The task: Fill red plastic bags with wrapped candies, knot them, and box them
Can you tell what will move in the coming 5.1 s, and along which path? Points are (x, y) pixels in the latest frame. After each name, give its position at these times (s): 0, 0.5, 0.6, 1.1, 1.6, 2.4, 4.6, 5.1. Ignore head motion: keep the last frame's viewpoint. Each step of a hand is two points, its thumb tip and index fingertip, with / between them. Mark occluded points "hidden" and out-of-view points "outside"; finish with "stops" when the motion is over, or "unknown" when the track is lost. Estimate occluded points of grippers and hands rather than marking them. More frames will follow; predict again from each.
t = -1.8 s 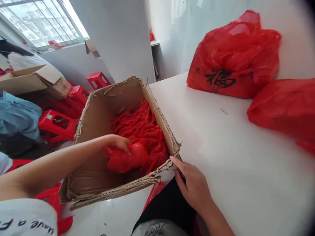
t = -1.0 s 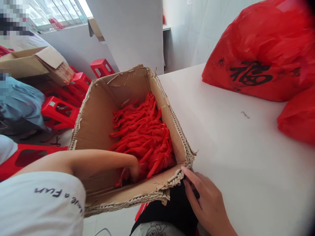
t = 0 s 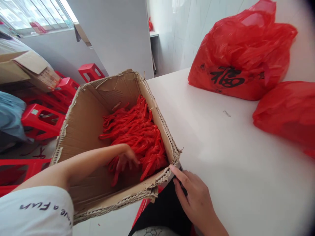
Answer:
puffy red plastic bag: (288, 111) (288, 111) (288, 111) (288, 111) (288, 111) (288, 111) outside outside
left hand: (140, 156)/(140, 154) (134, 130)/(129, 126) (132, 126)/(127, 122) (198, 68)/(193, 50) outside outside outside outside

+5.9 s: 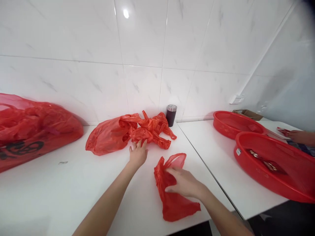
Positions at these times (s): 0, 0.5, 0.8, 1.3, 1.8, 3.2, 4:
small red plastic bag: (172, 191) (151, 176) (160, 186) (182, 174) (165, 185) (177, 230) (181, 230)
small red plastic bag: (149, 137) (157, 142) stops
red plastic colander basket: (278, 165) (278, 165) (278, 165) (278, 165) (278, 165) (284, 169) hidden
left hand: (147, 150)/(147, 141) (134, 168)/(138, 170) (139, 175)/(140, 173) (127, 178)/(128, 175) (145, 179)/(149, 177) (139, 207)/(149, 189) (143, 212)/(151, 195)
right hand: (167, 190)/(165, 173) (179, 179)/(174, 181) (171, 172)/(168, 166) (182, 164)/(184, 166) (163, 179)/(158, 177) (242, 161)/(243, 153) unknown

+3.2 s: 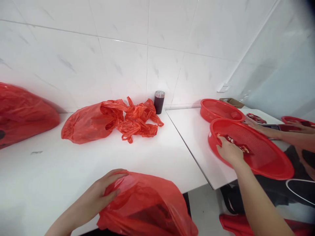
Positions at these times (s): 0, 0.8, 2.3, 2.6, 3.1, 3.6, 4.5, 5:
small red plastic bag: (145, 205) (145, 206) (148, 181) (150, 175) (151, 170) (151, 172) (162, 178) (151, 177)
red plastic colander basket: (249, 147) hidden (142, 118) (149, 116) (152, 124) (156, 129) (242, 152) (263, 143)
left hand: (119, 189)/(130, 173) (119, 193)/(130, 177) (125, 150)/(129, 151) (126, 152)/(130, 151) (129, 159)/(130, 152) (128, 155)/(130, 145) (137, 169)/(138, 168) (118, 161)/(121, 159)

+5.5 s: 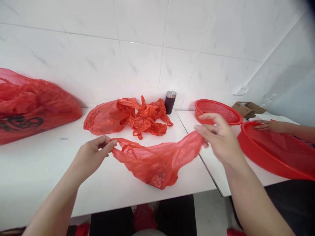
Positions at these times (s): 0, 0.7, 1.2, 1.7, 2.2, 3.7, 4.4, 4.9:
small red plastic bag: (157, 163) (136, 152) (129, 158) (138, 151) (134, 153) (136, 160) stops
right hand: (194, 129)/(196, 122) (142, 112)/(144, 106) (148, 127)/(150, 122) (149, 139)/(144, 126) (139, 144)/(140, 140) (148, 152)/(148, 150) (156, 153)/(159, 153) (158, 138)/(160, 130)

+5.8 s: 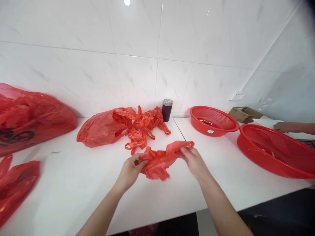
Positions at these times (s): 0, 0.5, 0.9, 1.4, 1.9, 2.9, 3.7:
small red plastic bag: (161, 159) (162, 167) (166, 166) (161, 166) (163, 170) (162, 207) (159, 185)
red plastic colander basket: (214, 121) (215, 120) (207, 131) (213, 155) stops
left hand: (149, 159)/(149, 159) (137, 165)/(131, 152) (162, 178)/(164, 171) (133, 175)/(135, 176) (132, 159)/(134, 166) (136, 178)/(139, 178) (132, 169)/(137, 165)
right hand: (181, 146)/(176, 150) (209, 129)/(209, 123) (179, 140)/(177, 131) (182, 159)/(176, 158) (177, 169)/(174, 163) (196, 139)/(198, 131) (191, 136)/(190, 137)

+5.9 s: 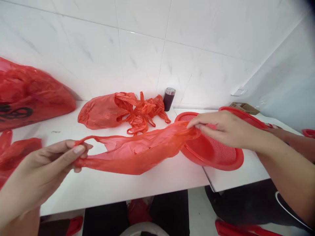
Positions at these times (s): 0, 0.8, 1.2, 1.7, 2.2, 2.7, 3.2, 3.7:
small red plastic bag: (140, 151) (144, 175) (138, 165) (141, 172) (128, 163) (129, 161) (130, 157) (135, 156)
left hand: (86, 153)/(83, 150) (147, 148)/(134, 154) (136, 133)/(139, 146) (128, 148)/(138, 149) (118, 154)/(118, 161) (116, 153)/(119, 152) (106, 158)/(109, 157) (130, 152)/(133, 145)
right hand: (189, 129)/(184, 129) (140, 138)/(119, 129) (149, 156)/(139, 160) (140, 143)/(133, 137) (166, 131)/(165, 136) (142, 141)/(140, 142) (154, 136)/(152, 137) (154, 132)/(153, 127)

